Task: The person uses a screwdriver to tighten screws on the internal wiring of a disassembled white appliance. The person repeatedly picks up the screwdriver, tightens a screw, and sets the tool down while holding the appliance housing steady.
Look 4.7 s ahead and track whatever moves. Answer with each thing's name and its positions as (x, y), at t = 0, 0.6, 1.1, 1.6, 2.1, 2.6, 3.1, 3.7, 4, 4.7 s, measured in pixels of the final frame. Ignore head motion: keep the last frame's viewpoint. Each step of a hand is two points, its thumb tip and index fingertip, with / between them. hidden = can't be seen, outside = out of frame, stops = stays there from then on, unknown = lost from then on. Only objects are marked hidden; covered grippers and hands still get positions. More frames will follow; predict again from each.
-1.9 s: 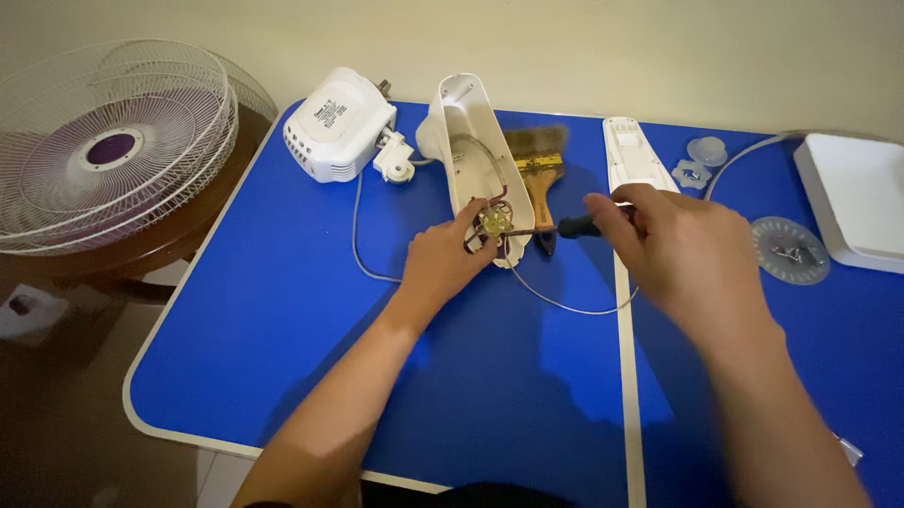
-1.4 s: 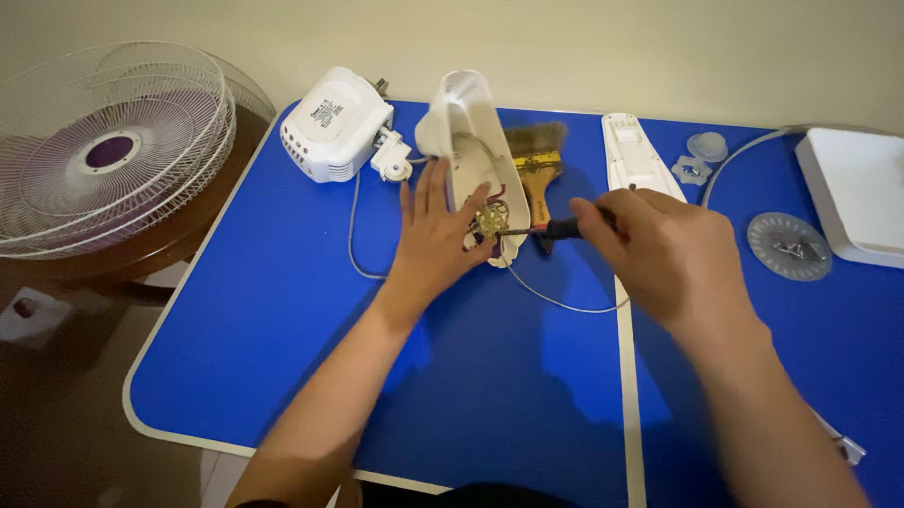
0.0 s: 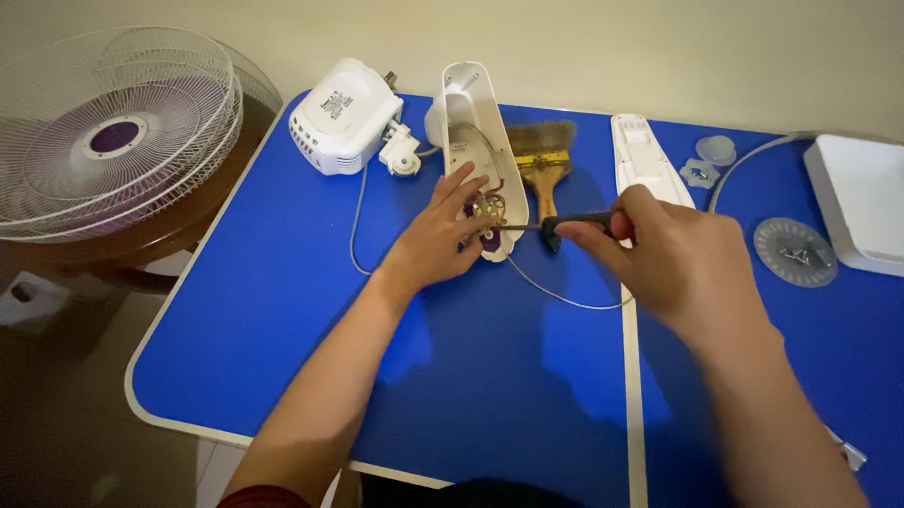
right hand: (577, 240)/(621, 235) (587, 225)/(609, 203) (591, 217)/(605, 197) (593, 216)/(606, 192) (577, 213)/(599, 181) (582, 205)/(605, 175) (564, 231)/(586, 200) (555, 235)/(576, 216) (548, 219)/(599, 196) (552, 211)/(593, 201)

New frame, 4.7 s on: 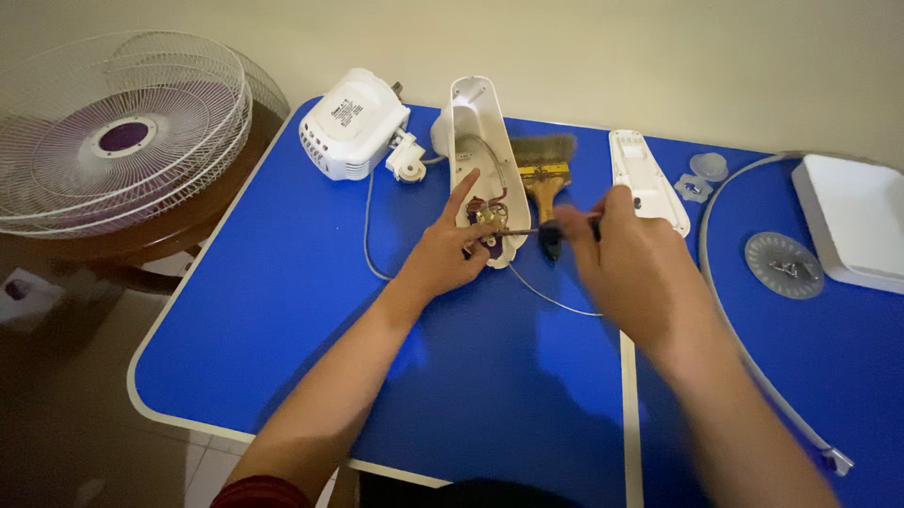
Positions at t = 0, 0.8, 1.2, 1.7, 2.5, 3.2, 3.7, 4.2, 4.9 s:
right hand: (562, 220)/(600, 213) (563, 214)/(600, 203) (577, 259)/(587, 226) (568, 219)/(608, 251) (563, 252)/(566, 224) (548, 212)/(590, 232) (573, 259)/(571, 223) (558, 236)/(582, 231) (583, 249)/(586, 218)

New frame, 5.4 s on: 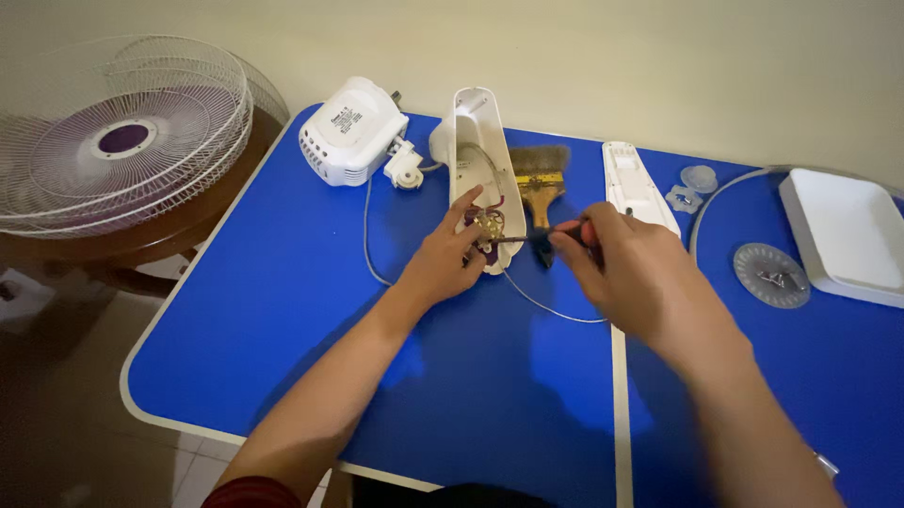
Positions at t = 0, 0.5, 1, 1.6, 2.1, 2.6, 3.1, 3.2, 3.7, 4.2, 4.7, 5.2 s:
black and red screwdriver: (544, 238) (575, 210) (556, 218) (553, 221) (552, 218) (553, 218) (555, 217) (556, 218) (554, 219) (534, 228) (524, 218) (510, 218)
left hand: (478, 255)/(488, 233) (475, 254)/(480, 218) (482, 253)/(480, 241) (481, 255)/(479, 240) (479, 254)/(476, 242) (480, 255)/(480, 239) (479, 254)/(477, 241) (478, 256)/(477, 242) (479, 256)/(481, 237) (478, 257)/(482, 216) stops
right hand: (559, 241)/(586, 242) (611, 197)/(625, 201) (580, 211)/(591, 200) (576, 215)/(587, 203) (577, 210)/(588, 201) (578, 210)/(590, 202) (586, 208)/(597, 200) (587, 205)/(597, 198) (580, 212)/(592, 202) (542, 238)/(548, 213) (507, 211)/(546, 222) (513, 226)/(535, 217)

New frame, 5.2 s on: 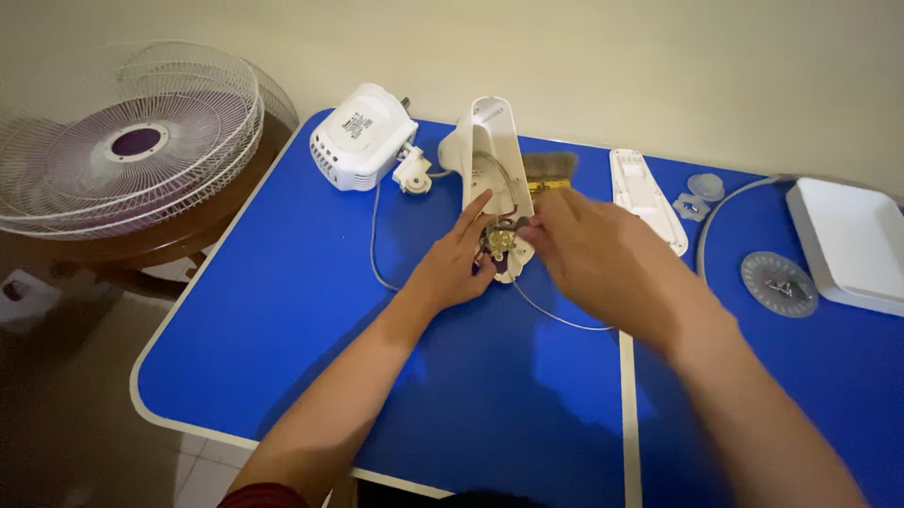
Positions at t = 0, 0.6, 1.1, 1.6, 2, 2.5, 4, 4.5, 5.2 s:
black and red screwdriver: (527, 224) (538, 223) (538, 220) (545, 217) (536, 225) (605, 212) (570, 245) (623, 208) (565, 217)
white fan housing with wired switch: (496, 188) (495, 189) (495, 188) (497, 185) (497, 188) (496, 188) (468, 196) (487, 192) (490, 193)
left hand: (486, 261)/(497, 217) (488, 263)/(494, 214) (487, 260)/(495, 214) (487, 260)/(498, 214) (486, 259)/(499, 216) (486, 261)/(491, 216) (470, 212)/(469, 211) (484, 254)/(482, 226) (495, 262)/(491, 223)
right hand: (530, 233)/(552, 224) (559, 225)/(567, 214) (530, 210)/(566, 224) (561, 214)/(562, 180) (541, 228)/(554, 222) (664, 168)/(651, 197) (575, 262)/(597, 252) (636, 224)/(646, 222) (585, 193)/(612, 186)

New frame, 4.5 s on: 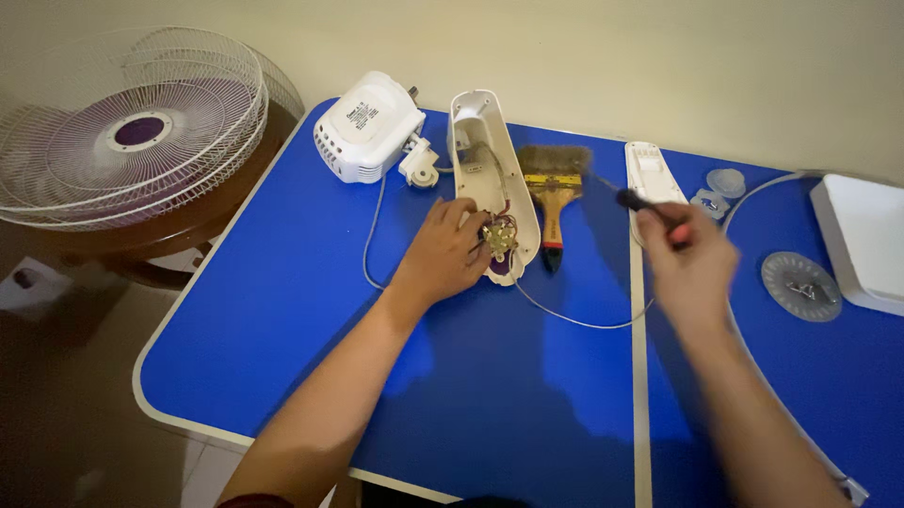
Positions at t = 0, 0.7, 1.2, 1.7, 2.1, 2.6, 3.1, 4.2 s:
black and red screwdriver: (633, 202) (571, 212) (568, 210) (565, 212) (548, 220) (549, 215) (550, 215) (539, 214)
left hand: (488, 248)/(486, 220) (499, 256)/(495, 216) (500, 262)/(499, 216) (499, 261)/(500, 217) (502, 263)/(501, 218) (496, 260)/(501, 215) (493, 261)/(502, 213) (489, 264)/(497, 214)
right hand: (646, 218)/(656, 216) (592, 187)/(621, 179) (588, 188)/(614, 181) (583, 194)/(611, 182) (554, 233)/(582, 184) (557, 209)/(586, 198) (543, 200)/(598, 207) (539, 202)/(576, 205)

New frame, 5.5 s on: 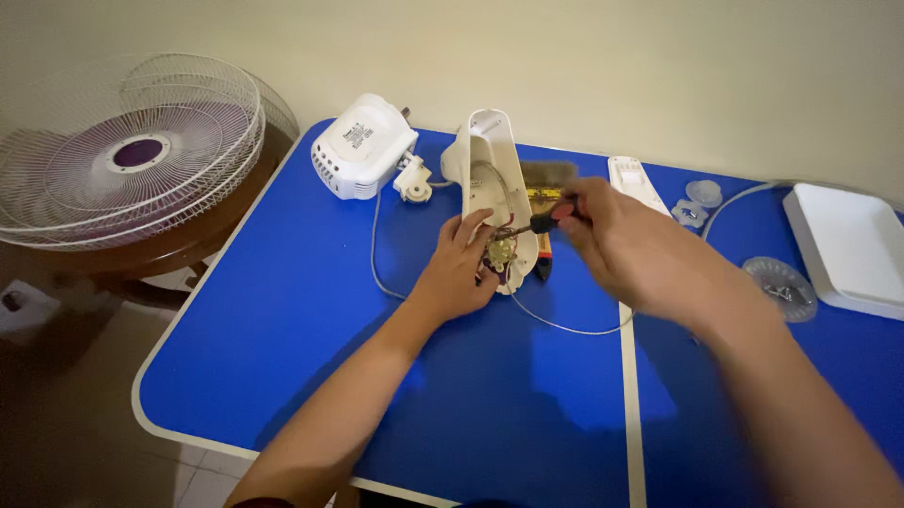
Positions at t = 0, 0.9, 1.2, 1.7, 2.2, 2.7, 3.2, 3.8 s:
black and red screwdriver: (544, 222) (576, 218) (658, 199) (626, 220) (599, 235) (588, 235) stops
white fan housing with wired switch: (496, 199) (494, 199) (499, 199) (496, 200) (489, 194) (483, 192) stops
left hand: (486, 274)/(492, 228) (485, 271)/(493, 225) (490, 259)/(483, 199) (481, 242)/(451, 201) (480, 254)/(461, 200) (476, 255)/(470, 210) (475, 248)/(471, 205) (485, 259)/(476, 215)
right hand: (564, 226)/(581, 205) (609, 184)/(627, 206) (684, 214)/(700, 200) (625, 244)/(631, 229) (588, 269)/(609, 251) (513, 298)/(520, 285) (540, 294)/(540, 287) (547, 274)/(561, 235)

